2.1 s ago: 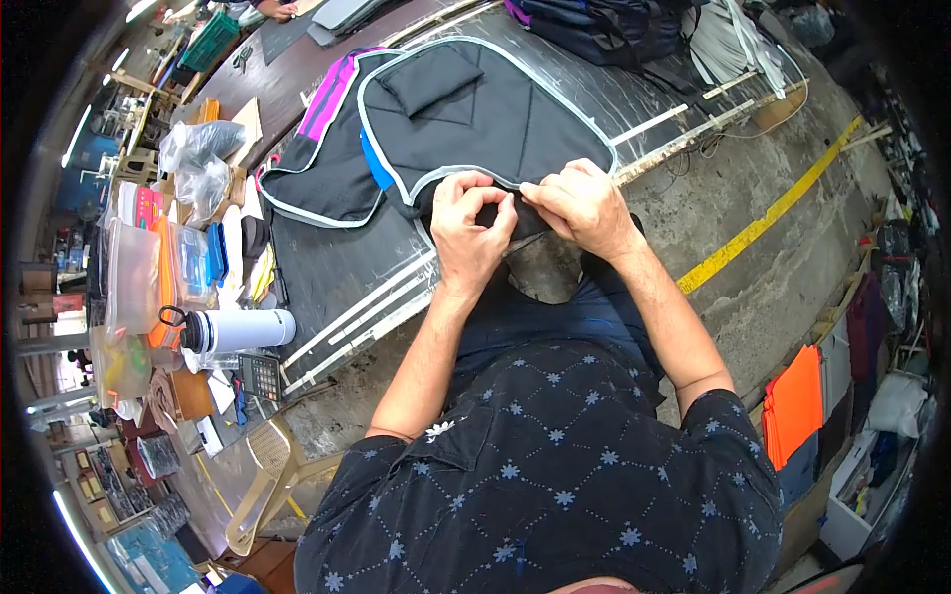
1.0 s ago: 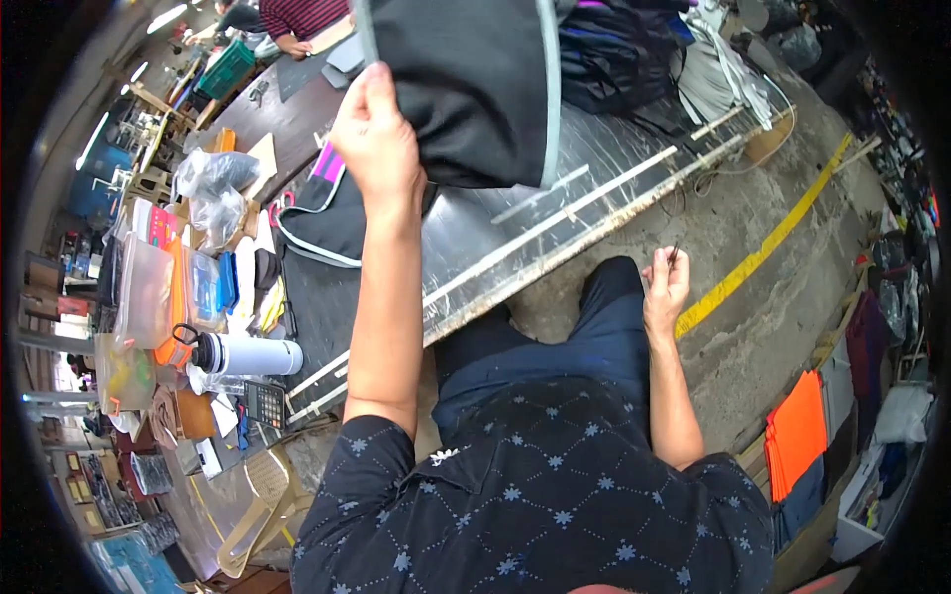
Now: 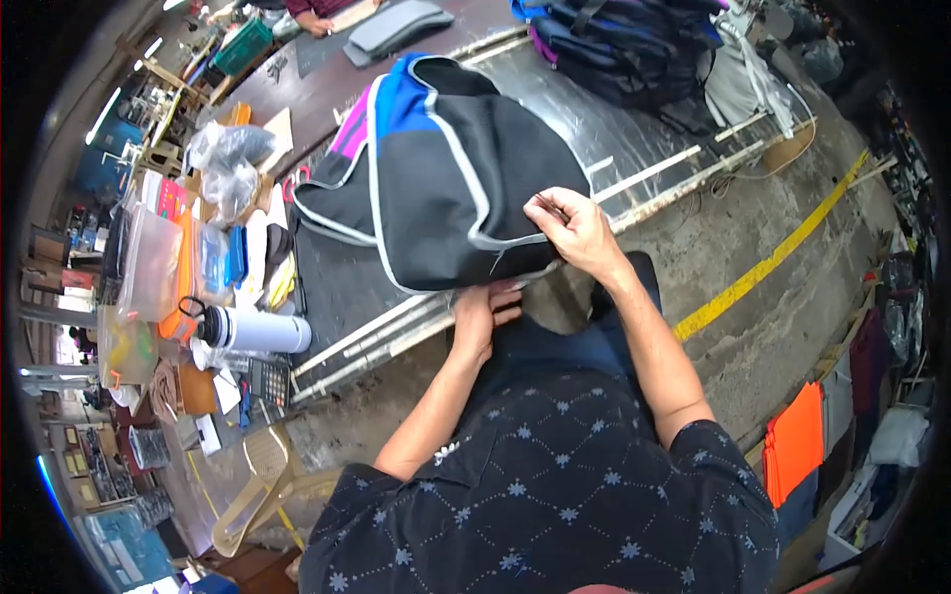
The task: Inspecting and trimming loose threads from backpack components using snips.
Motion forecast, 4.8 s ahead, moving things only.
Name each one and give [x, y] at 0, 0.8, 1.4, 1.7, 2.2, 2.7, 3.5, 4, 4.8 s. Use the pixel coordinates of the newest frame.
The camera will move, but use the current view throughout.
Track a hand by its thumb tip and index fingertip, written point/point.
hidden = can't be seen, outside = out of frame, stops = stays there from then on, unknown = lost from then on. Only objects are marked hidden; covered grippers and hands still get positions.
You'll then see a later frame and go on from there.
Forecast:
black and blue inside-out backpack with grey binding: [468, 178] [453, 198] [453, 199] [452, 200] [452, 198] [445, 199] [443, 199] [444, 208] [443, 208]
small dark thread snips: [553, 209] [536, 233] [538, 251] [522, 253] [496, 257] [488, 249] [487, 251] [504, 282] [493, 281]
left hand: [483, 272]/[497, 270] [438, 261]/[446, 246] [454, 273]/[455, 272] [466, 288]/[456, 278] [466, 280]/[455, 276] [465, 292]/[456, 289] [467, 284]/[464, 287] [473, 289]/[468, 288] [473, 290]/[467, 290]
right hand: [533, 206]/[535, 204] [519, 237]/[517, 228] [522, 252]/[524, 237] [508, 259]/[514, 253] [486, 264]/[491, 260] [479, 259]/[479, 253] [478, 262]/[481, 259] [503, 287]/[496, 270] [493, 287]/[492, 278]

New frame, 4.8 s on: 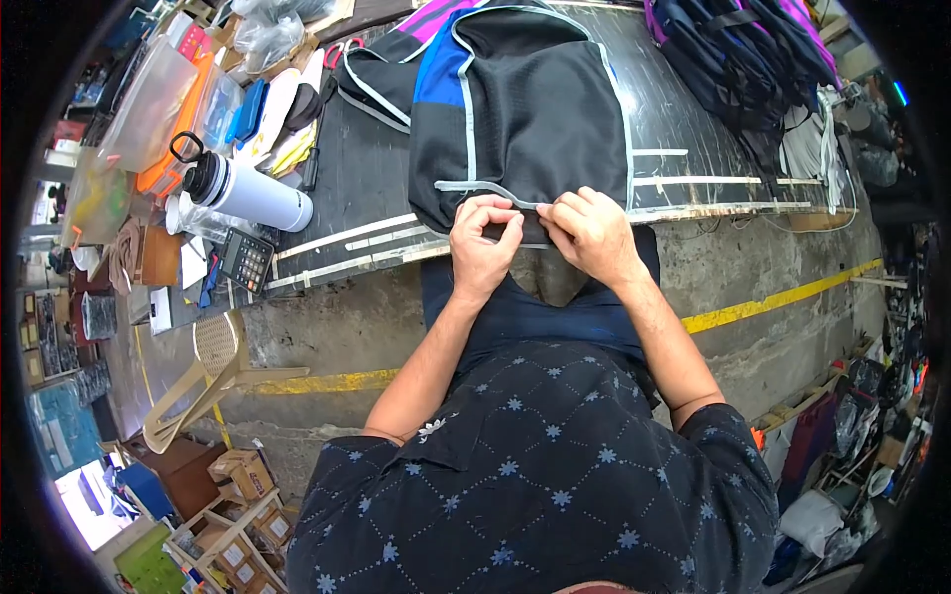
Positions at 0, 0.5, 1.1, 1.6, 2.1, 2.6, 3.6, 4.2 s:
small dark thread snips: [547, 217] [542, 214] [500, 182] [497, 179] [485, 196] [481, 197] [535, 229] [531, 214]
left hand: [518, 219]/[511, 216] [517, 217]/[509, 218] [460, 202]/[451, 195] [464, 211]/[458, 209] [465, 210]/[458, 207] [466, 211]/[460, 207] [451, 212]/[442, 221] [504, 221]/[490, 217]
right hand: [544, 222]/[547, 213] [541, 220]/[543, 209] [485, 186]/[491, 177] [489, 191]/[497, 176] [490, 207]/[493, 198] [489, 210]/[488, 198] [528, 230]/[528, 215] [523, 221]/[536, 203]

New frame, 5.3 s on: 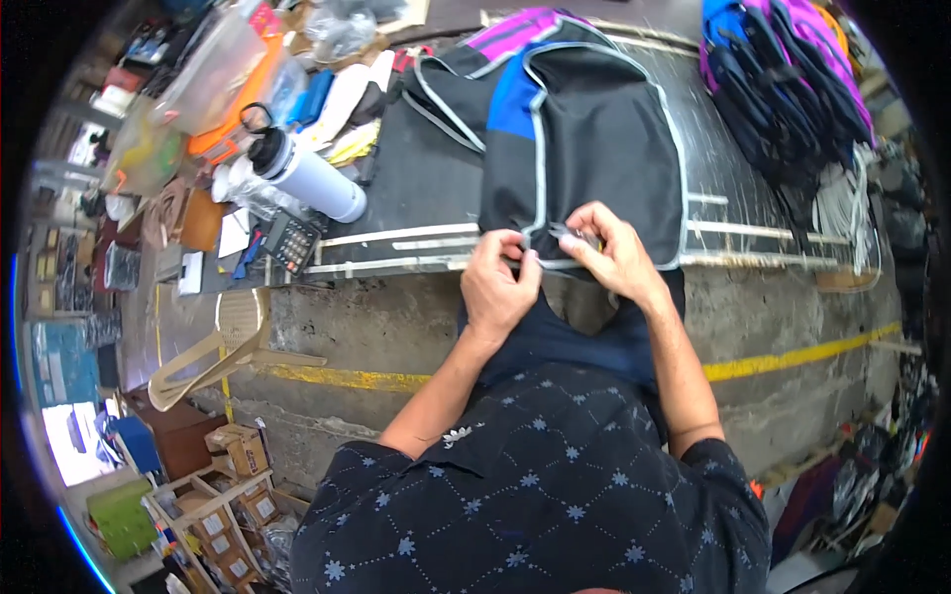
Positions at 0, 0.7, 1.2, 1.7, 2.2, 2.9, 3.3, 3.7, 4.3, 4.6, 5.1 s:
black and blue inside-out backpack with grey binding: [584, 153] [591, 158] [593, 162] [625, 163] [631, 164] [642, 169] [644, 171] [642, 171] [647, 174] stops
small dark thread snips: [572, 236] [608, 257] [641, 273] [694, 247] [654, 270] [654, 293] [665, 292] [668, 292] [690, 284] [688, 286] [673, 287]
left hand: [531, 250]/[517, 239] [498, 223]/[499, 233] [514, 200]/[496, 236] [575, 215]/[595, 231] [599, 251]/[600, 275] [628, 262]/[644, 269] [643, 271]/[653, 284] [641, 275]/[648, 291] [630, 278]/[631, 272] [653, 276]/[655, 268] [643, 276]/[642, 273]
right hand: [566, 239]/[576, 227] [583, 260]/[594, 234] [624, 276]/[637, 252] [688, 238]/[692, 231] [636, 252]/[645, 281] [643, 291]/[656, 290] [655, 287]/[666, 289] [658, 288]/[669, 293] [673, 272]/[664, 283] [671, 273]/[663, 285] [658, 277]/[656, 282]

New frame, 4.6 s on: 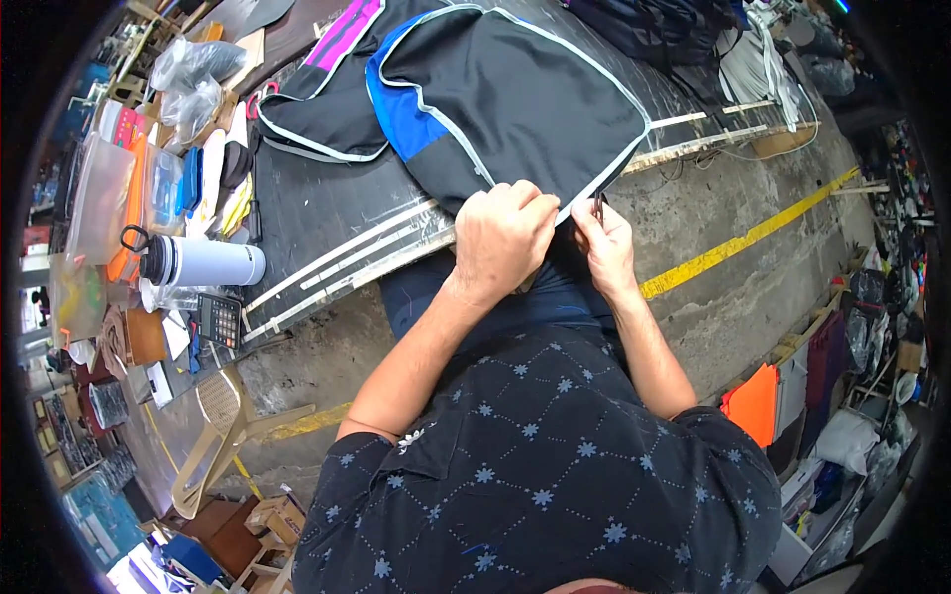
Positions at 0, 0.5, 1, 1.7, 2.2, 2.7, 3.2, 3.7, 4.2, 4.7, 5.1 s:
black and blue inside-out backpack with grey binding: [508, 113] [512, 115] [510, 118] [509, 118] [506, 124] [507, 122] [442, 110] [422, 116] [426, 117] [430, 118] [428, 110]
small dark thread snips: [599, 209] [583, 217] [571, 237] [599, 195] [600, 212] [659, 155] [575, 175] [550, 193] [543, 212] [535, 214] [529, 210]
left hand: [550, 216]/[548, 207] [541, 219]/[538, 218] [541, 232]/[535, 227] [550, 232]/[545, 217] [485, 209]/[477, 222] [513, 219]/[487, 241] [346, 178]/[333, 172] [493, 188]/[494, 176] [492, 191]/[492, 189] [502, 212]/[501, 208] [503, 208]/[500, 206]
right hand: [575, 204]/[572, 218] [562, 213]/[563, 218] [560, 241]/[572, 226] [583, 194]/[582, 199] [581, 213]/[577, 220] [640, 143]/[637, 159] [541, 173]/[549, 182] [519, 191]/[522, 200] [525, 207]/[535, 196] [522, 217]/[534, 201] [521, 211]/[530, 202]

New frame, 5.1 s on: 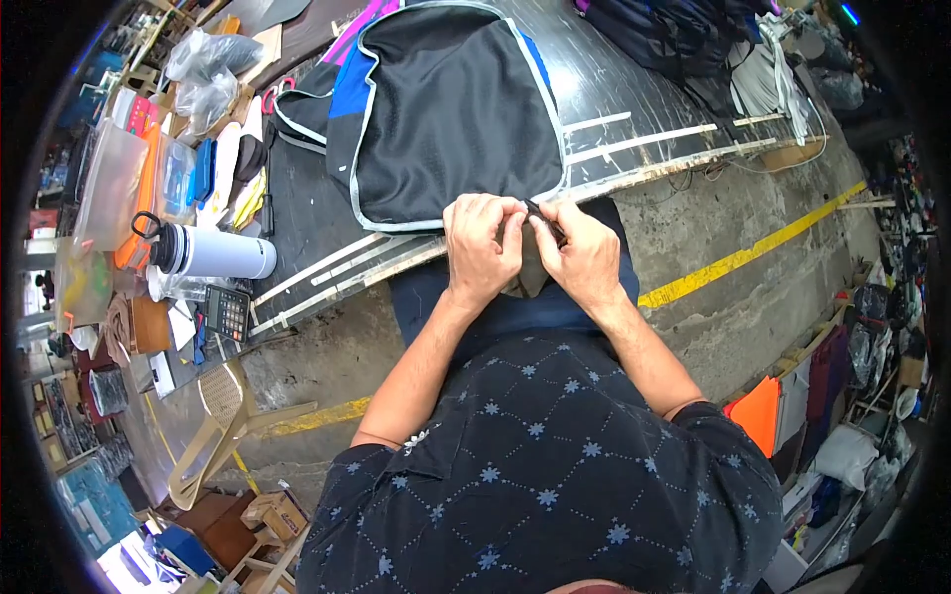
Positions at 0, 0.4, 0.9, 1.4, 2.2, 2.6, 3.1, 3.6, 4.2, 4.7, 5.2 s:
black and blue inside-out backpack with grey binding: [449, 117] [446, 115] [443, 114] [472, 117] [477, 119] [493, 121] stops
small dark thread snips: [544, 220] [576, 208] [584, 192] [609, 181] [607, 186] [647, 99] [523, 221] [543, 191] [529, 179] [545, 188] [636, 181]
left hand: [518, 217]/[515, 214] [466, 196]/[452, 202] [344, 179]/[345, 191] [371, 171]/[387, 167] [401, 114]/[384, 118] [434, 169]/[450, 184] [454, 179]/[466, 186] [457, 183]/[466, 189] [457, 188]/[444, 177] [461, 191]/[459, 196] [221, 239]/[202, 239]
right hand: [536, 220]/[544, 212] [550, 209]/[575, 189] [555, 181]/[580, 196] [588, 172]/[607, 189] [591, 174]/[607, 188] [636, 91]/[653, 96] [503, 213]/[513, 191] [505, 185]/[509, 179] [502, 179]/[502, 191] [511, 181]/[509, 174] [612, 172]/[609, 176]

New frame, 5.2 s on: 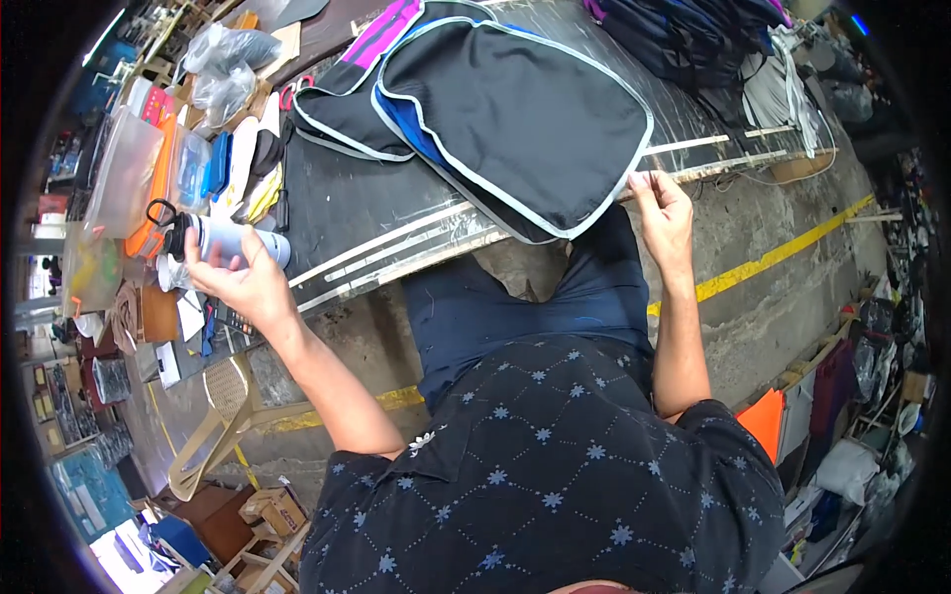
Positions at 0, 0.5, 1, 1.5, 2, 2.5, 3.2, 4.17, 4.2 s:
black and blue inside-out backpack with grey binding: [513, 126] [518, 129] [521, 129] [519, 129] [490, 110] [519, 87] outside [414, 71] [424, 71]
small dark thread snips: [652, 186] [621, 223] [613, 235] [604, 223] [647, 134] [651, 153] [673, 183] [581, 174] [593, 178]
left hand: [234, 225]/[215, 224] [569, 228]/[572, 214] [554, 216]/[550, 216] [428, 210]/[441, 242] [500, 205]/[489, 203] [523, 197]/[488, 153] [460, 51]/[456, 3] [432, 104]/[427, 67] [438, 105]/[435, 60]
right hand: [629, 176]/[626, 180] [594, 217]/[591, 224] [584, 223]/[583, 229] [577, 213]/[582, 205] [605, 106]/[619, 139] [638, 134]/[634, 152] [660, 172]/[648, 161] [531, 177]/[555, 185] [544, 176]/[564, 185]

